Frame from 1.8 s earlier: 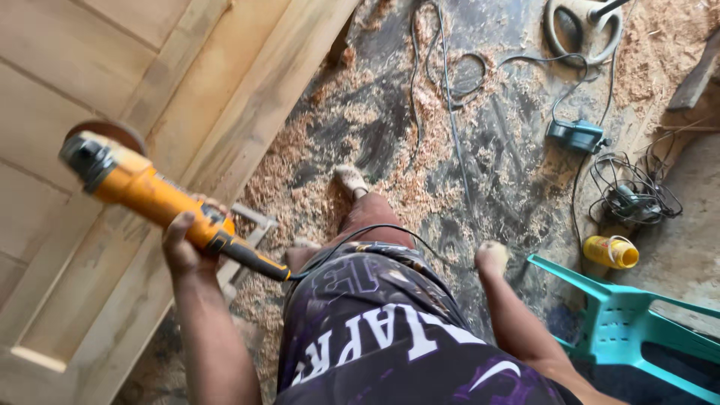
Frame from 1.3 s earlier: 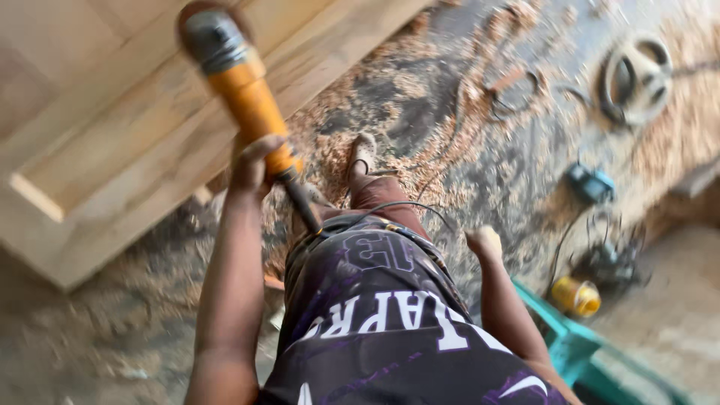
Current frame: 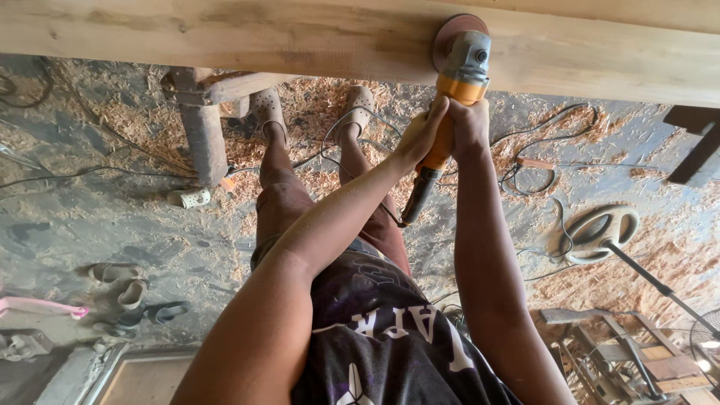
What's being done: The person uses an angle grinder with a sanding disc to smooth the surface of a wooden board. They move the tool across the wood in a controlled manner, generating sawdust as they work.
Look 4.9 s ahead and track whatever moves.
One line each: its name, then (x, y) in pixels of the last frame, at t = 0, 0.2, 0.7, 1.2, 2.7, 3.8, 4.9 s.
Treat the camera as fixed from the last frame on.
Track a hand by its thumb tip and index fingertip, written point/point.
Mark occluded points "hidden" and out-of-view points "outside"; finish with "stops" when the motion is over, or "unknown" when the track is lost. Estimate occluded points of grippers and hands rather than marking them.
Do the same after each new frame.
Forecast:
orange angle grinder with sanding disc: (452, 101) (412, 98) (280, 87) (399, 86) (295, 73) (440, 109) (292, 95)
left hand: (440, 101)/(447, 122) (398, 101)/(417, 122) (259, 99)/(293, 93) (379, 90)/(405, 102) (266, 79)/(312, 85) (423, 108)/(435, 128) (265, 92)/(303, 102)
right hand: (442, 102)/(441, 95) (402, 101)/(404, 95) (260, 94)/(272, 89) (381, 88)/(384, 80) (272, 76)/(283, 77) (425, 103)/(427, 95) (269, 90)/(275, 86)

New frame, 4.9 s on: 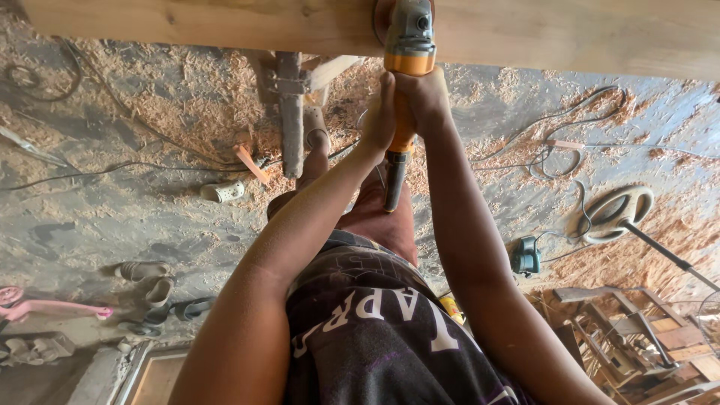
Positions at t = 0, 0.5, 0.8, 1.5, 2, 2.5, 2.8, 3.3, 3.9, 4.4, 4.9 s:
orange angle grinder with sanding disc: (407, 81) (321, 82) (433, 93) (531, 82) (433, 74) (537, 86) (537, 108) (436, 101) (310, 94) (340, 107) (512, 113)
left hand: (383, 78)/(402, 88) (297, 96)/(327, 87) (400, 99)/(426, 106) (514, 99)/(508, 124) (421, 98)/(437, 110) (519, 104)/(517, 130) (524, 116)/(516, 141) (425, 111)/(432, 137) (297, 105)/(327, 117) (325, 123)/(347, 121) (496, 120)/(490, 148)
right hand: (394, 76)/(395, 71) (306, 93)/(319, 85) (416, 95)/(421, 89) (522, 75)/(522, 66) (422, 81)/(429, 74) (529, 85)/(531, 76) (533, 104)/(528, 96) (423, 101)/(422, 91) (284, 100)/(295, 91) (322, 118)/(332, 107) (499, 112)/(500, 106)

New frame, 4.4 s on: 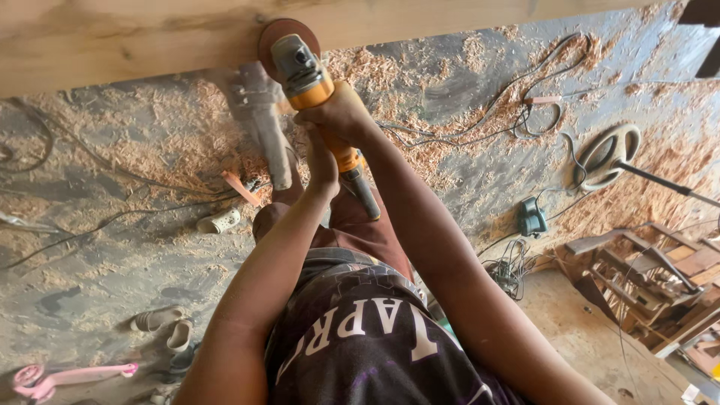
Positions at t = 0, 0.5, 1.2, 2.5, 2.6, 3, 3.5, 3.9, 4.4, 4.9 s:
orange angle grinder with sanding disc: (316, 106) (486, 74) (425, 73) (244, 125) (271, 122) (335, 100) (227, 103) (210, 110) (248, 96) (222, 66)
left hand: (305, 125)/(326, 119) (472, 85)/(472, 115) (412, 87)/(422, 112) (236, 148)/(264, 143) (266, 139)/(290, 138) (330, 110)/(346, 140) (206, 113)/(242, 120) (212, 134)/(236, 128) (230, 111)/(269, 130) (203, 86)/(249, 99)
right hand: (301, 119)/(308, 107) (473, 75)/(472, 69) (413, 72)/(411, 64) (215, 143)/(225, 128) (245, 134)/(254, 121) (311, 100)/(311, 92) (191, 108)/(200, 99) (185, 127)/(197, 116) (215, 105)/(228, 94) (189, 78)/(204, 69)

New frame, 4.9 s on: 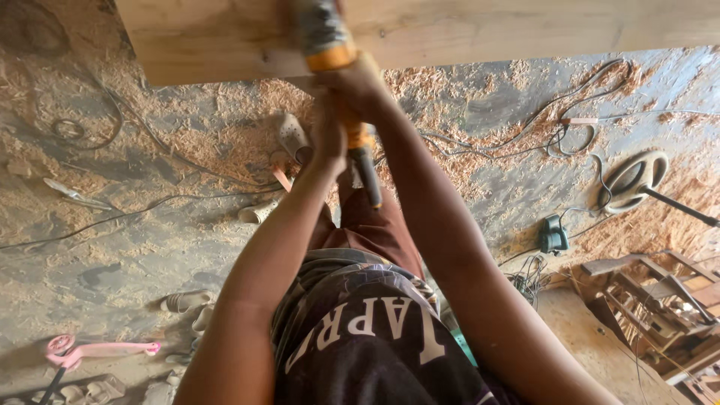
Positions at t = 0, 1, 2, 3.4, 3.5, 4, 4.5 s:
orange angle grinder with sanding disc: (338, 74) (286, 60) (299, 73) (288, 91) (258, 95) (81, 97) outside
left hand: (315, 91)/(348, 105) (264, 77)/(301, 84) (278, 91)/(304, 88) (275, 106)/(306, 113) (244, 109)/(276, 112) (75, 124)/(126, 109) outside
right hand: (313, 84)/(323, 77) (259, 70)/(268, 63) (280, 81)/(291, 74) (264, 99)/(272, 89) (227, 103)/(236, 94) (20, 128)/(52, 104) outside

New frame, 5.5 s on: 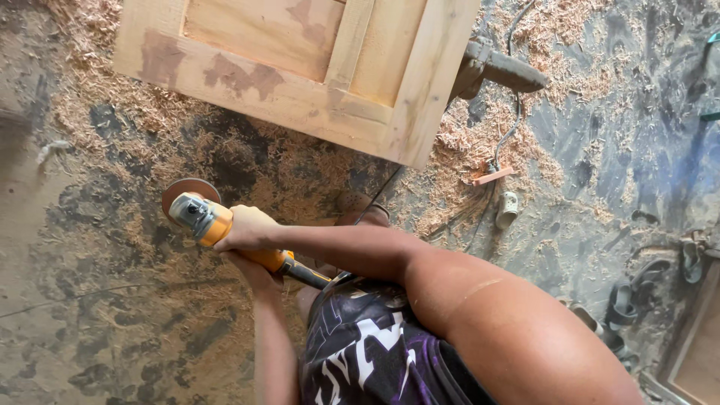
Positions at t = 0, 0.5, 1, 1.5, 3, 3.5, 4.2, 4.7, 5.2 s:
orange angle grinder with sanding disc: (228, 234) (166, 269) (326, 163) (370, 173) (215, 85) (372, 100) (389, 73) (476, 149) (452, 148)
black power cord: (382, 189) (382, 189) hidden hidden hidden (414, 219) (492, 247) (492, 389) (495, 200)
left hand: (219, 253)/(242, 229) (160, 283)/(193, 258) (316, 168)/(333, 185) (365, 176)/(371, 197) (219, 117)/(236, 114) (375, 133)/(385, 127) (399, 100)/(409, 95) (476, 173)/(482, 175) (451, 185)/(451, 177)
right hand: (217, 251)/(227, 233) (148, 292)/(162, 272) (306, 156)/(314, 150) (357, 163)/(362, 161) (183, 73)/(207, 72) (407, 190)/(398, 204) (530, 251)/(523, 248) outside (440, 277)/(442, 283)

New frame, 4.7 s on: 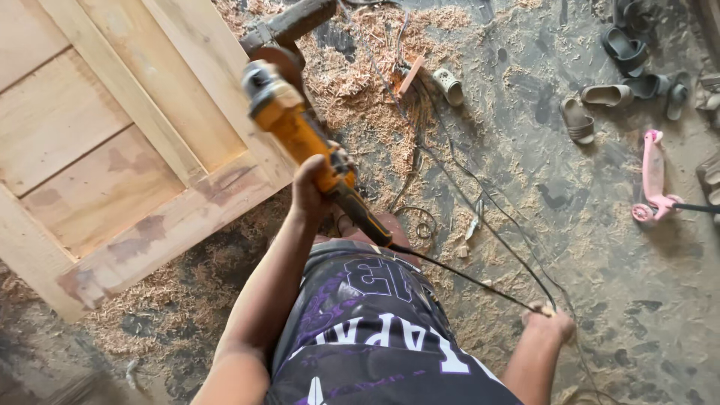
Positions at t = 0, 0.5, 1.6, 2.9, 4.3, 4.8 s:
orange angle grinder with sanding disc: (304, 141) (284, 163) (194, 256) (280, 194) (241, 218) (232, 222)
black power cord: (495, 291) (351, 164) hidden hidden hidden hidden
left hand: (320, 160)/(334, 147) (309, 191)/(310, 178) (194, 265)/(228, 264) (277, 201)/(307, 213) (237, 230)/(272, 229) (227, 236)/(260, 228)
right hand: (560, 302)/(555, 297) (424, 214)/(431, 215) (166, 266)/(173, 258) (251, 197)/(257, 192) (216, 227)/(224, 216) (209, 230)/(219, 219)

